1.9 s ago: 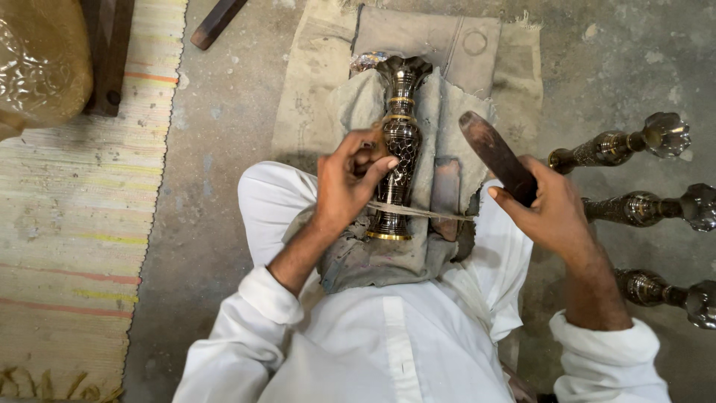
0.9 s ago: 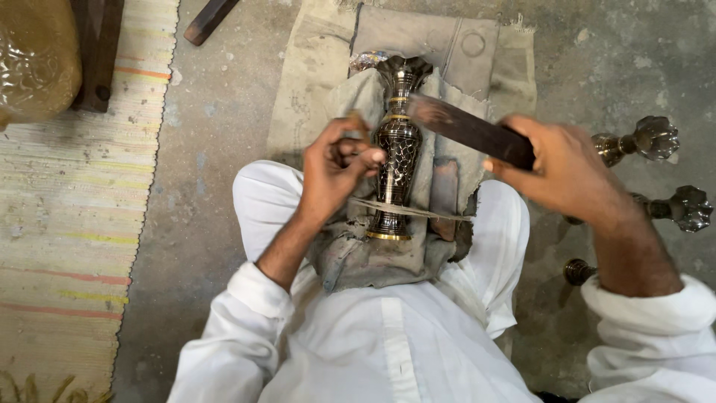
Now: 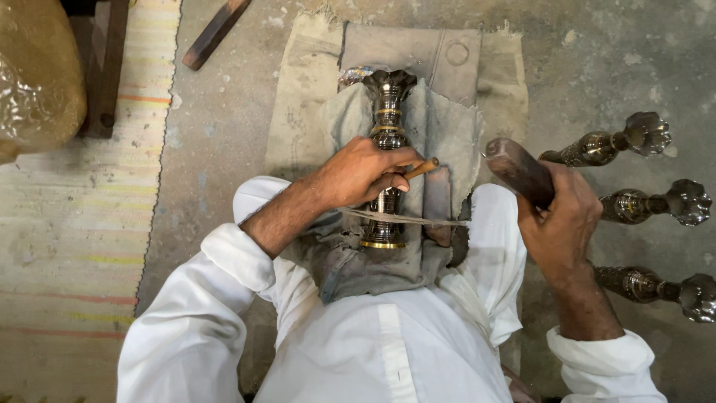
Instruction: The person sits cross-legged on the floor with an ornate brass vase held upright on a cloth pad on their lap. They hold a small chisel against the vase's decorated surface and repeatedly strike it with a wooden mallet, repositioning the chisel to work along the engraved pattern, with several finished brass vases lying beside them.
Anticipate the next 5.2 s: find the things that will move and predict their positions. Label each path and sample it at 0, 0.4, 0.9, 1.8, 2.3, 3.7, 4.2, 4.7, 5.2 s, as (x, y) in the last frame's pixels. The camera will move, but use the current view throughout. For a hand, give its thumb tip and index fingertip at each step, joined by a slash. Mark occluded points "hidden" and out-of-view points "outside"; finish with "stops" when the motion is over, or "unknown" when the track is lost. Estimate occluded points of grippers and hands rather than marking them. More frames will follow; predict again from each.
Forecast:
dark wooden mallet stick: (535, 184) (526, 177) (510, 181) (534, 198) (501, 178) (514, 145) (517, 128) (523, 141) (529, 145)
small orange-brown chisel: (413, 172) (412, 173) (413, 173) (401, 169) (400, 172) (394, 170) (395, 168) (390, 171) (383, 169)
left hand: (410, 187)/(416, 165) (411, 186)/(417, 164) (411, 188)/(420, 164) (399, 182)/(410, 158) (400, 186)/(406, 160) (389, 185)/(396, 154) (391, 184)/(395, 154) (385, 182)/(393, 152) (382, 183)/(385, 155)
right hand: (521, 188)/(538, 163) (511, 184)/(528, 166) (508, 188)/(516, 166) (522, 213)/(513, 181) (490, 190)/(501, 169) (503, 151)/(497, 136) (495, 138)/(508, 124) (512, 135)/(506, 128) (517, 156)/(506, 128)

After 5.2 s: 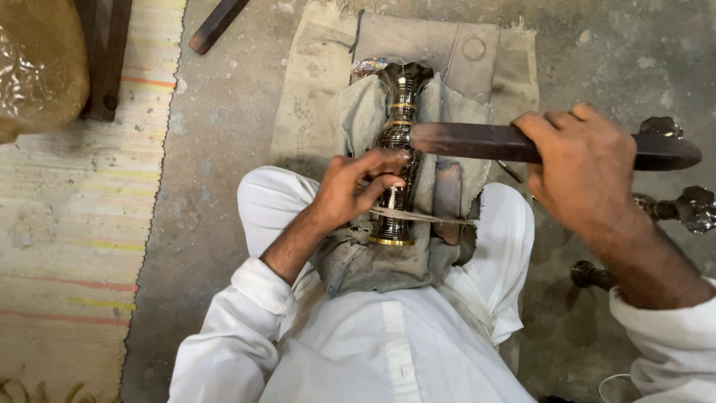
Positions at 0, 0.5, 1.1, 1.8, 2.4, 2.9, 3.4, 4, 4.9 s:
dark wooden mallet stick: (550, 147) (512, 144) (525, 93) (510, 92) (499, 80) (548, 92) (524, 121) (518, 120) (525, 115)
small orange-brown chisel: (396, 163) (384, 164) (381, 164) (382, 163) (387, 161) (377, 160) (408, 157) stops
left hand: (394, 178)/(400, 150) (403, 179)/(385, 151) (402, 176)/(384, 155) (401, 175)/(383, 152) (401, 175)/(385, 147) (395, 169)/(376, 145) (414, 174)/(406, 140) (413, 170)/(404, 139) (413, 168)/(405, 136)
right hand: (537, 157)/(527, 128) (507, 157)/(500, 134) (506, 110)/(492, 85) (503, 112)/(495, 82) (493, 105)/(488, 74) (523, 118)/(502, 92) (519, 133)/(520, 116) (520, 136)/(518, 118) (524, 127)/(526, 112)

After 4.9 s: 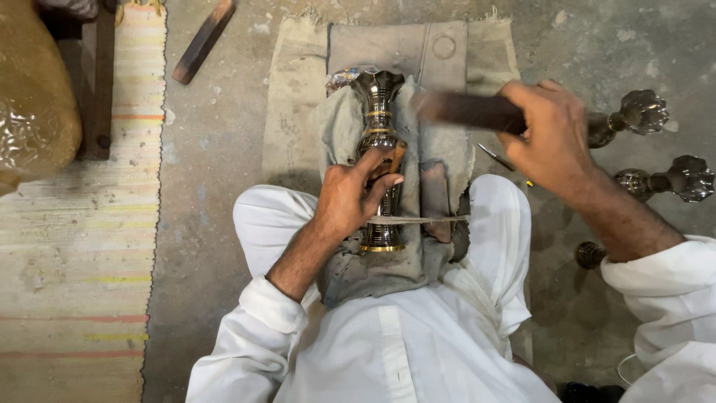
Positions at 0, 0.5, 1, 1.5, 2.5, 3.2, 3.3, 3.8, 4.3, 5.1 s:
dark wooden mallet stick: (503, 115) (503, 133) (519, 132) (496, 151) (515, 141) (449, 205) (416, 237) (405, 258) (474, 208) (495, 178)
small orange-brown chisel: (395, 163) (383, 156) (409, 169) (409, 167) (409, 166) (352, 168) (354, 176) (353, 174) (402, 163) (409, 167)
left hand: (400, 178)/(389, 148) (392, 174)/(383, 143) (411, 184)/(406, 160) (410, 181)/(406, 157) (409, 179)/(410, 153) (368, 179)/(355, 157) (371, 186)/(359, 168) (370, 182)/(355, 165) (401, 180)/(409, 148) (407, 183)/(413, 158)
right hand: (505, 126)/(504, 113) (497, 150)/(506, 132) (495, 147)/(515, 138) (502, 163)/(502, 152) (498, 154)/(513, 146) (430, 230)/(442, 213) (413, 253)/(418, 227) (405, 256)/(406, 241) (452, 226)/(459, 209) (492, 186)/(505, 167)

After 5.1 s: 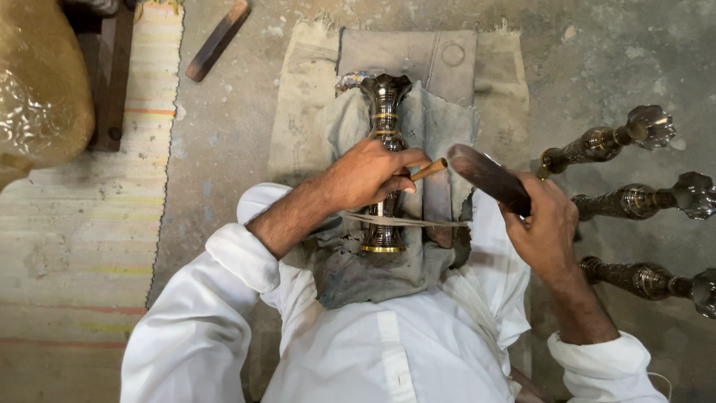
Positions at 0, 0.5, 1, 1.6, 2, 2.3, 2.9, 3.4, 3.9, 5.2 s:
dark wooden mallet stick: (506, 190) (535, 189) (549, 184) (505, 200) (498, 235) (488, 238) (486, 231) (504, 232) (516, 217) (516, 220)
small orange-brown chisel: (420, 175) (421, 175) (424, 177) (413, 161) (410, 240) (416, 228) (367, 171) (421, 162) (427, 172) (429, 180)
left hand: (417, 190)/(425, 165) (418, 190)/(429, 165) (419, 193)/(432, 167) (415, 178)/(429, 150) (417, 252)/(418, 238) (427, 248)/(425, 216) (375, 188)/(370, 161) (417, 178)/(433, 149) (418, 188)/(435, 163) (422, 195)/(441, 169)
right hand: (503, 198)/(517, 180) (510, 194)/(526, 179) (512, 199)/(527, 182) (503, 217)/(524, 190) (490, 222)/(482, 224) (478, 219)/(469, 221) (475, 209)/(465, 208) (487, 234)/(486, 216) (483, 230)/(507, 216) (493, 231)/(517, 211)

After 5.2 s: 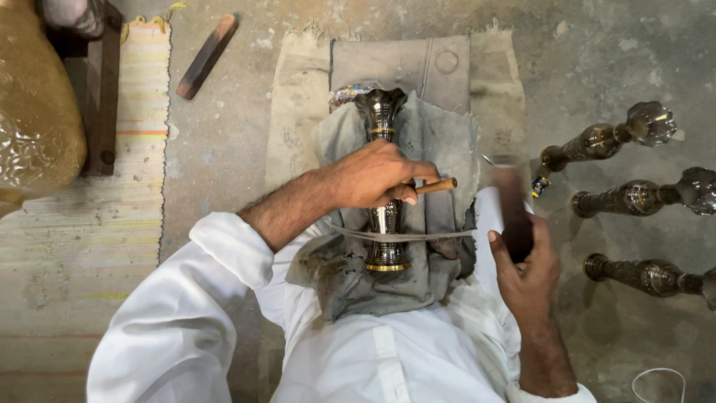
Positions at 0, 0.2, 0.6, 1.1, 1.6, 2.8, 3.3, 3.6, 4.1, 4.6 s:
dark wooden mallet stick: (515, 222) (511, 223) (501, 224) (533, 224) (495, 226) (497, 206) (511, 203) (539, 202) (502, 207) (492, 215)
small orange-brown chisel: (425, 188) (424, 190) (423, 192) (422, 192) (413, 173) (427, 181) (428, 181) (429, 182) (428, 184) (419, 159)
left hand: (418, 203)/(437, 176) (418, 204)/(433, 179) (413, 207)/(431, 181) (413, 207)/(431, 184) (410, 193)/(419, 168) (419, 198)/(433, 170) (421, 199)/(434, 172) (421, 200)/(436, 174) (420, 201)/(434, 175) (415, 180)/(423, 152)
right hand: (492, 234)/(515, 213) (493, 234)/(516, 214) (491, 237)/(513, 217) (499, 238)/(528, 213) (493, 248)/(505, 224) (490, 216)/(506, 198) (494, 213)/(509, 199) (495, 214)/(508, 200) (499, 219)/(516, 204) (487, 233)/(496, 216)

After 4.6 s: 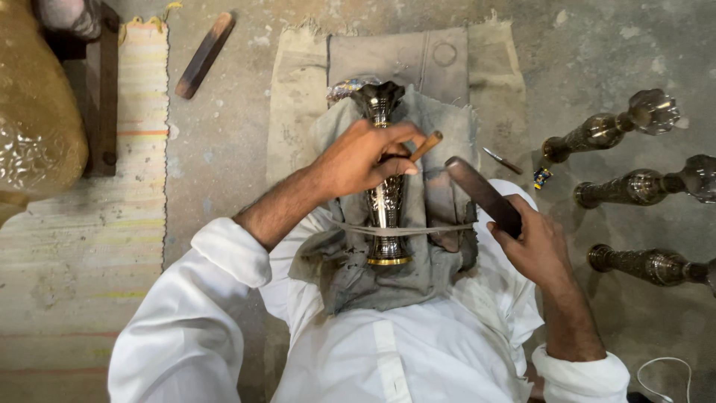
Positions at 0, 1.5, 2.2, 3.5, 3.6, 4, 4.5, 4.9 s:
dark wooden mallet stick: (494, 206) (514, 166) (501, 184) (508, 195) (544, 186) (537, 184) (533, 190) (553, 192)
small orange-brown chisel: (420, 151) (424, 155) (402, 143) (429, 174) stops
left hand: (415, 172)/(423, 144) (420, 172)/(424, 146) (404, 166)/(404, 137) (422, 192)/(434, 166) stops
right hand: (490, 224)/(499, 207) (507, 175)/(519, 156) (485, 209)/(491, 188) (500, 205)/(517, 188) (503, 203)/(520, 189) (503, 202)/(521, 189) (503, 208)/(518, 191) (511, 205)/(536, 181)

